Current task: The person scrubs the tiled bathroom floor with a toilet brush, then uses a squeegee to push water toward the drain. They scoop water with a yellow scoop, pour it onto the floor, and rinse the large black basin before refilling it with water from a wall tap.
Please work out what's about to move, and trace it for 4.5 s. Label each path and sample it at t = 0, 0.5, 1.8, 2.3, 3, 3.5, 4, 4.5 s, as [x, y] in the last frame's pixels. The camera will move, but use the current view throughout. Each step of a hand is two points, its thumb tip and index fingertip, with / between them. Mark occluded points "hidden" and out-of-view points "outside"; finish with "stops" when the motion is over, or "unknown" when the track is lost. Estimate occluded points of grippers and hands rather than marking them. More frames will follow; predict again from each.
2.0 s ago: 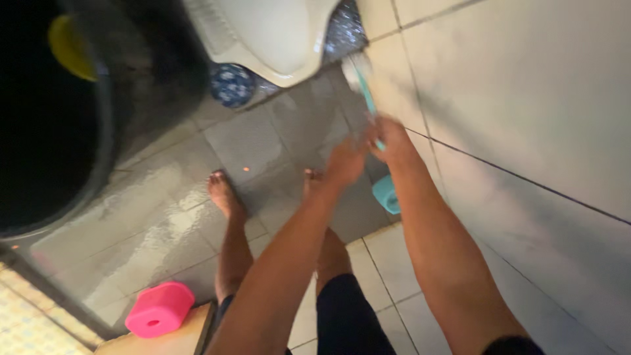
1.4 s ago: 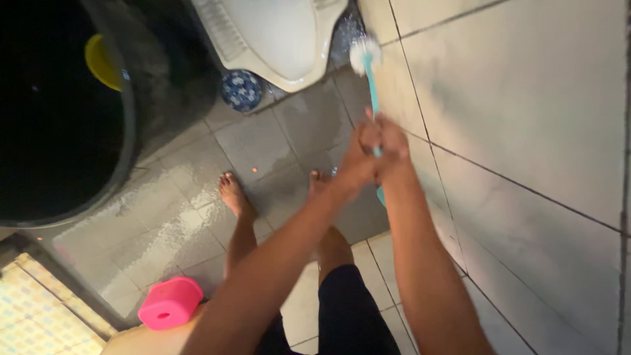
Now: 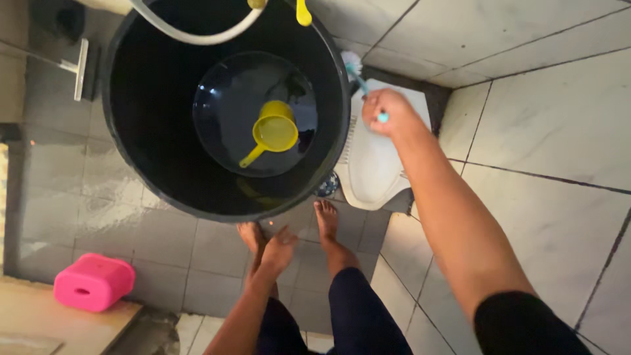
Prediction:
teal toilet brush with white bristles: [363, 86] [442, 145] [9, 211] outside outside outside outside outside
left hand: [294, 237]/[284, 227] [276, 220]/[268, 218] outside/[19, 237] outside outside outside outside outside
right hand: [377, 98]/[386, 103] [423, 166]/[422, 162] [27, 222]/[25, 233] outside outside outside outside outside

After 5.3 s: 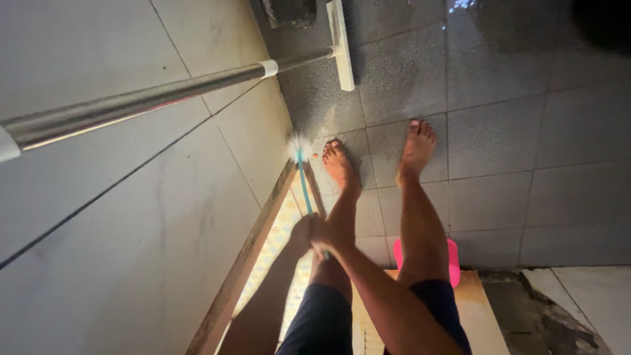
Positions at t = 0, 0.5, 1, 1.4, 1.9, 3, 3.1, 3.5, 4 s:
teal toilet brush with white bristles: [306, 189] [271, 138] [271, 123] [303, 186] [291, 135] [335, 64] [360, 49] outside outside
left hand: [307, 206]/[317, 206] [278, 170]/[290, 172] [279, 158]/[288, 160] [308, 211]/[316, 211] [297, 161]/[307, 162] [335, 90]/[339, 94] [319, 66]/[320, 67] outside/[374, 1] outside/[416, 2]
right hand: [301, 183]/[305, 171] [287, 170]/[292, 158] [288, 170]/[292, 159] [299, 185]/[302, 174] [293, 181]/[296, 172] [345, 109]/[341, 108] [371, 85]/[368, 86] outside [396, 2]/[386, 17]

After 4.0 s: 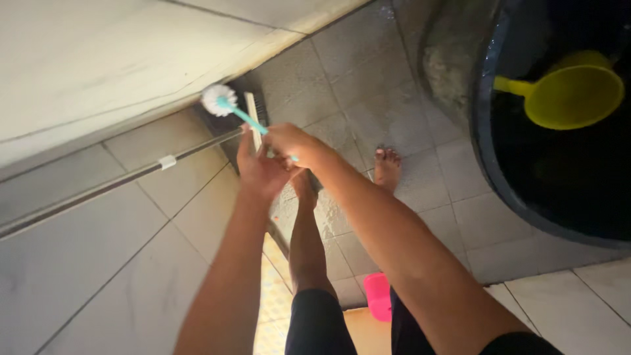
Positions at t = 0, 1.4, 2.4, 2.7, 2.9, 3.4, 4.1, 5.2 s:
teal toilet brush with white bristles: [248, 120] [413, 208] outside outside outside outside outside outside
left hand: [253, 133]/[282, 133] [321, 184]/[317, 178] [550, 303]/[525, 285] outside outside outside outside [529, 229]/[498, 218]
right hand: [270, 135]/[270, 140] [393, 210]/[387, 212] [504, 269]/[495, 267] [617, 304]/[603, 293] outside outside outside [608, 246]/[580, 222]

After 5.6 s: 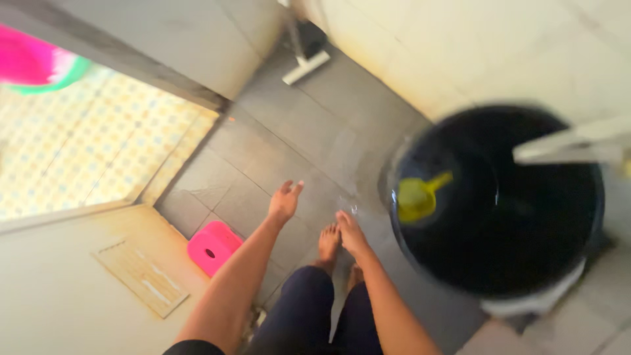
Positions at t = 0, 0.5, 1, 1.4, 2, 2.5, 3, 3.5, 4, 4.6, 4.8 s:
long-handled floor squeegee with white head: [290, 20] [290, 20] [290, 20] [290, 20] [262, 33] [267, 123] [312, 210] [335, 199] [343, 244] [335, 268] [328, 289]
left hand: [301, 183]/[291, 180] [244, 120]/[243, 127] [215, 61]/[219, 61] outside outside [208, 66]/[227, 68] [250, 253]/[252, 262] [279, 234]/[290, 233] [295, 235]/[301, 232] [298, 256]/[305, 256] [288, 295]/[292, 295]
right hand: [340, 214]/[339, 213] [323, 105]/[328, 110] outside outside outside [234, 79]/[237, 88] [262, 193]/[267, 199] [278, 169]/[287, 171] [291, 180]/[301, 174] [305, 190]/[318, 184] [309, 227]/[322, 226]

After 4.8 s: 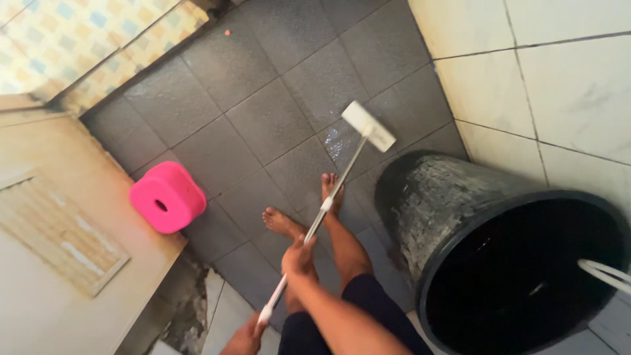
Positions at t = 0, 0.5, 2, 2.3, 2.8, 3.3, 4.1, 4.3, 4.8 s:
long-handled floor squeegee with white head: [291, 268] [298, 257] [171, 297] [217, 262] [182, 283] [265, 231] [287, 255] [311, 247] [283, 239]
left hand: [270, 310]/[270, 303] [280, 292]/[286, 294] [203, 322]/[221, 318] [241, 280]/[255, 281] [203, 332]/[222, 332] [265, 251]/[274, 246] [249, 308]/[250, 305] [282, 289]/[284, 277] [245, 291]/[245, 299]
right hand: [306, 228]/[320, 227] [308, 209]/[320, 206] [165, 237]/[177, 229] [224, 195]/[233, 192] [199, 234]/[209, 225] [286, 165]/[296, 165] [335, 171]/[342, 174] [343, 177]/[348, 178] [298, 197]/[300, 201]

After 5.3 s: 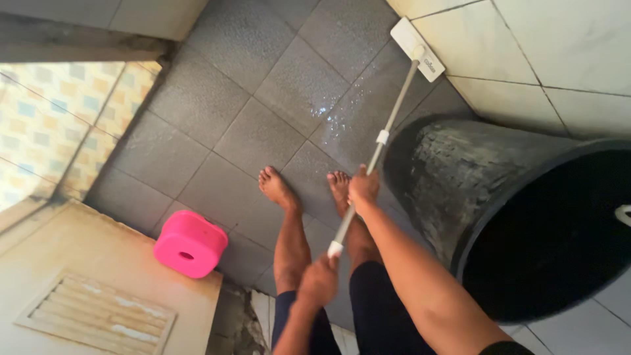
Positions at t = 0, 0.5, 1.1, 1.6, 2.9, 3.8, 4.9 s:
long-handled floor squeegee with white head: [347, 222] [295, 210] [290, 195] [329, 208] [236, 217] [279, 228] [297, 236]
left hand: [328, 253]/[323, 258] [296, 217]/[294, 222] [297, 202]/[295, 196] [327, 219]/[321, 225] [232, 228]/[238, 236] [275, 235]/[275, 245] [291, 259]/[295, 251]
right hand: [359, 165]/[359, 172] [311, 126]/[314, 135] [325, 150]/[326, 157] [354, 159]/[354, 166] [233, 166]/[244, 168] [284, 177]/[294, 177] [335, 193]/[349, 189]

